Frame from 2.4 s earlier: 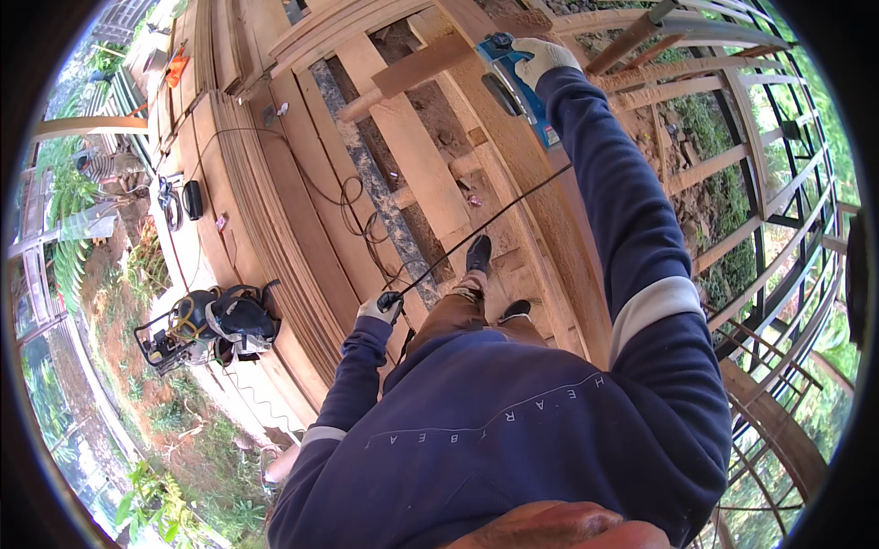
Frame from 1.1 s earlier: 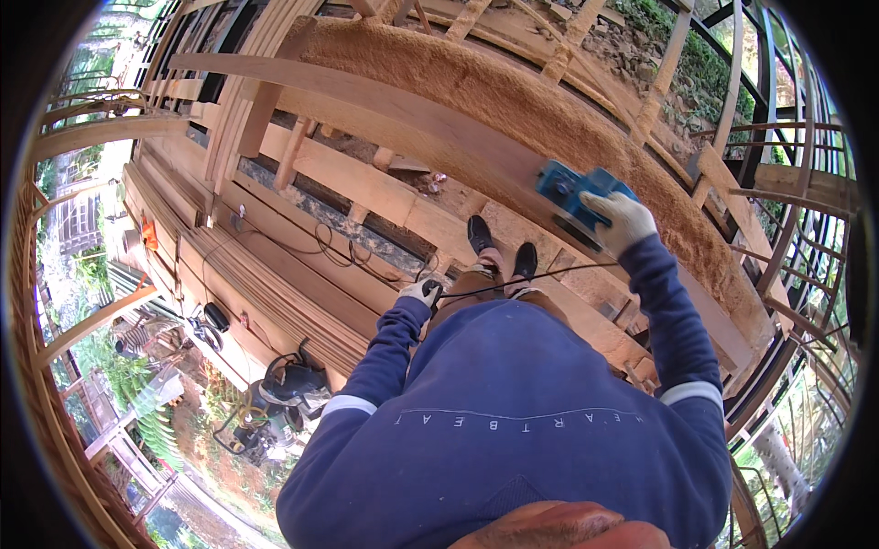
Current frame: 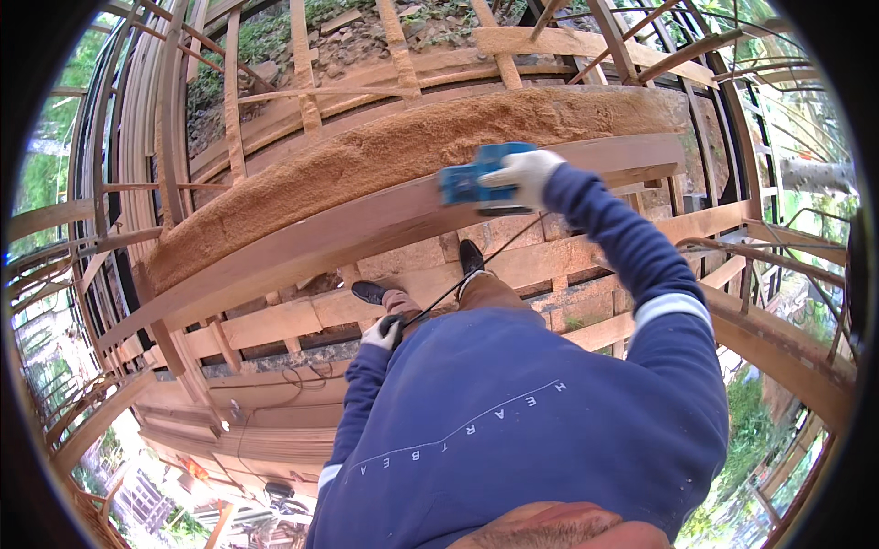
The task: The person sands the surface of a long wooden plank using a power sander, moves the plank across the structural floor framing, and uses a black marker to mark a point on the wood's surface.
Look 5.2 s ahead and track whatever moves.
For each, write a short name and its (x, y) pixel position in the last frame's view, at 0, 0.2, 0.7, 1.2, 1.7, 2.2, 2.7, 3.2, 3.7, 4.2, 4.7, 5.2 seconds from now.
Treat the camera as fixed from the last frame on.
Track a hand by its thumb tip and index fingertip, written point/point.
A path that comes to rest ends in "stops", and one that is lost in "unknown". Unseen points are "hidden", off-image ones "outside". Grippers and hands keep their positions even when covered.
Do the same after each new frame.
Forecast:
blue electric hand planer: (486, 178) (557, 173) (451, 185) (295, 237) (242, 266) (429, 191) (527, 177) (357, 226) (487, 183) (538, 174) (393, 209) (287, 250)
black power cord: (474, 270) (507, 278) (458, 272) (418, 291) (387, 290) (469, 275) (526, 262) (464, 277) (505, 267) (537, 258) (462, 271) (391, 291)
left hand: (396, 322)/(398, 316) (440, 319)/(440, 312) (404, 340)/(405, 338) (395, 370)/(400, 370) (380, 377)/(382, 377) (434, 356)/(433, 352) (476, 338)/(471, 336) (451, 370)/(451, 367) (465, 345)/(462, 341) (475, 330)/(470, 330) (442, 363)/(449, 365) (407, 386)/(406, 382)
right hand: (506, 189)/(489, 182) (586, 181)/(561, 173) (484, 187)/(454, 184) (311, 233)/(292, 232) (228, 265)/(218, 257) (449, 176)/(419, 169) (561, 169)/(533, 163) (356, 216)/(331, 215) (517, 172)/(485, 170) (571, 168)/(541, 163) (410, 194)/(381, 195) (286, 234)/(269, 236)

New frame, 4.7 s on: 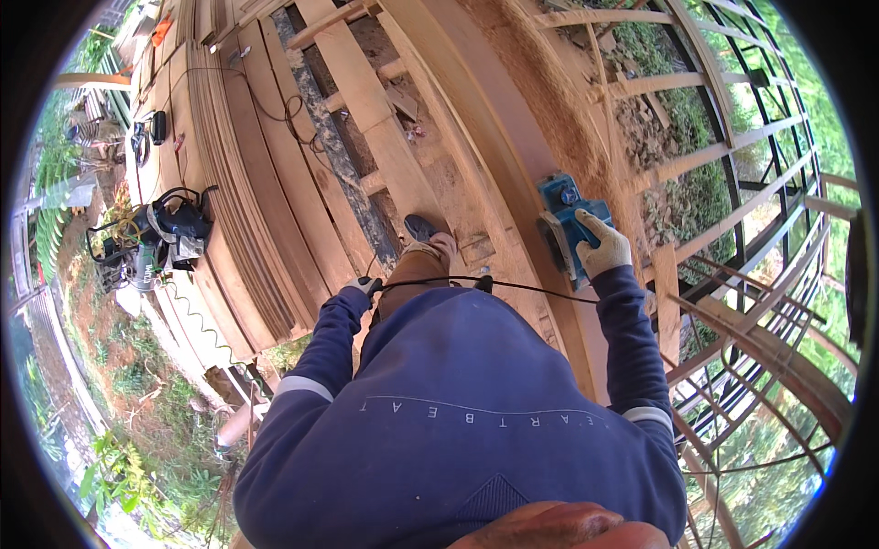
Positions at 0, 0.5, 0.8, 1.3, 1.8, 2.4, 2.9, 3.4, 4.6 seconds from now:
blue electric hand planer: (570, 226) (515, 115) (491, 74) (451, 11) outside outside outside outside (454, 119)
black power cord: (483, 280) (451, 216) (441, 192) (416, 149) (388, 87) (354, 47) (346, 16) (335, 1) (369, 105)
left hand: (383, 283)/(379, 288) (343, 251)/(346, 248) (333, 230)/(339, 236) (304, 172)/(310, 170) (284, 105)/(288, 109) (248, 77)/(253, 82) (248, 53)/(252, 57) (242, 44)/(247, 47) (288, 58)/(299, 62)
right hand: (588, 242)/(582, 214) (537, 117)/(528, 94) (510, 70)/(502, 53) (466, 7)/outside outside outside outside outside (471, 127)/(498, 126)

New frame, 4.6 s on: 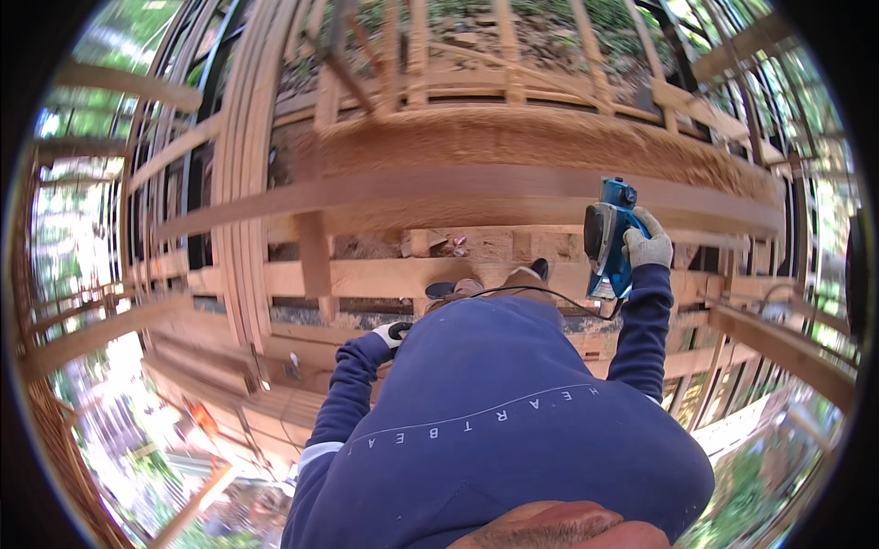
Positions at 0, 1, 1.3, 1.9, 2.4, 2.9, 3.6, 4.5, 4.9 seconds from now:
blue electric hand planer: (613, 239) (714, 387) (752, 356) (773, 286) (768, 287) (746, 247) (757, 202) (755, 225) (750, 226)
long reddish wooden plank: (446, 188) (446, 188) (446, 188) (446, 188) (701, 204) (732, 212) (735, 230) (732, 203) (720, 191)
black power cord: (508, 288) hidden hidden (806, 264) stops
left hand: (415, 341)/(418, 332) (636, 205)/(633, 163) (629, 204)/(624, 163) (699, 219)/(701, 178) (713, 220)/(709, 188) (757, 239)/(756, 207) (761, 256)/(761, 221) (739, 220)/(738, 187) (730, 210)/(727, 175)
right hand: (632, 232)/(634, 212) (720, 404)/(731, 395) (755, 371)/(765, 364) (778, 295)/(780, 284) (772, 291)/(774, 282) (763, 229)/(759, 226) (762, 218)/(761, 214) (762, 227)/(762, 219) (751, 223)/(753, 221)

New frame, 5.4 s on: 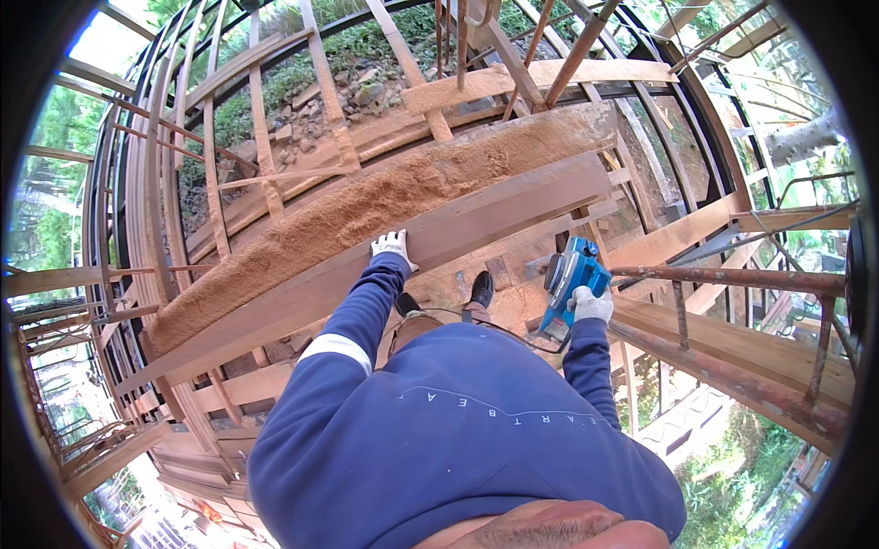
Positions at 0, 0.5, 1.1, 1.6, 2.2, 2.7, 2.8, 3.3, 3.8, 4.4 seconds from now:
blue electric hand planer: (573, 283) (539, 256) (355, 214) (342, 225) hidden hidden hidden hidden hidden hidden
long reddish wooden plank: (371, 264) (213, 284) stops
left hand: (417, 266)/(402, 229) (427, 273)/(404, 238) (392, 392)/(391, 395) (441, 454)/(440, 453) (417, 437)/(428, 434) (317, 460)/(323, 458) (318, 467)/(324, 464) (325, 458)/(335, 459) (226, 497)/(227, 496) (199, 463)/(203, 463)
right hand: (581, 286)/(587, 279) (577, 225)/(577, 223) (415, 138)/(410, 142) (394, 184)/(398, 173) (289, 284)/(282, 260) (220, 342)/(205, 325) (210, 347)/(196, 332) (172, 373)/(161, 360) (158, 380)/(149, 366) (137, 379)/(130, 366)

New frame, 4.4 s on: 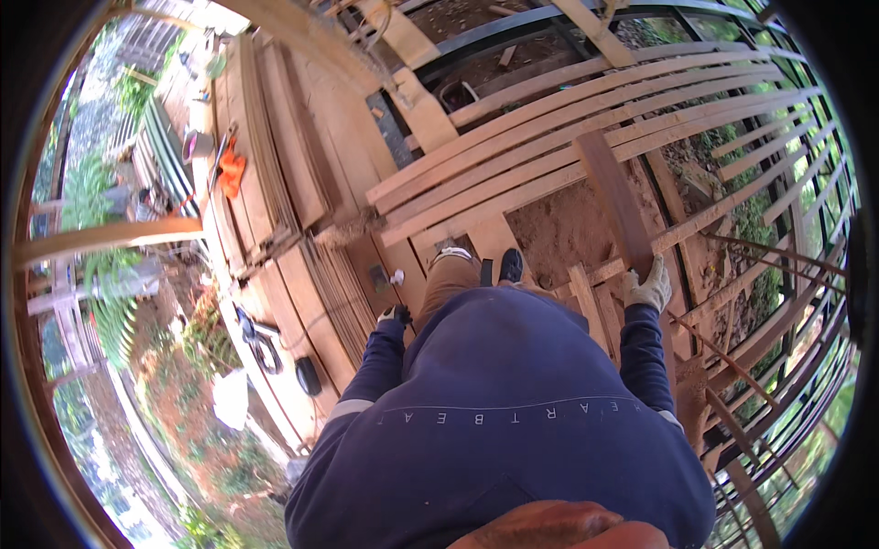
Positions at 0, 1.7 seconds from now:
left hand: (406, 304)/(408, 310) (598, 176)/(588, 180)
right hand: (633, 273)/(660, 255) (581, 160)/(588, 190)

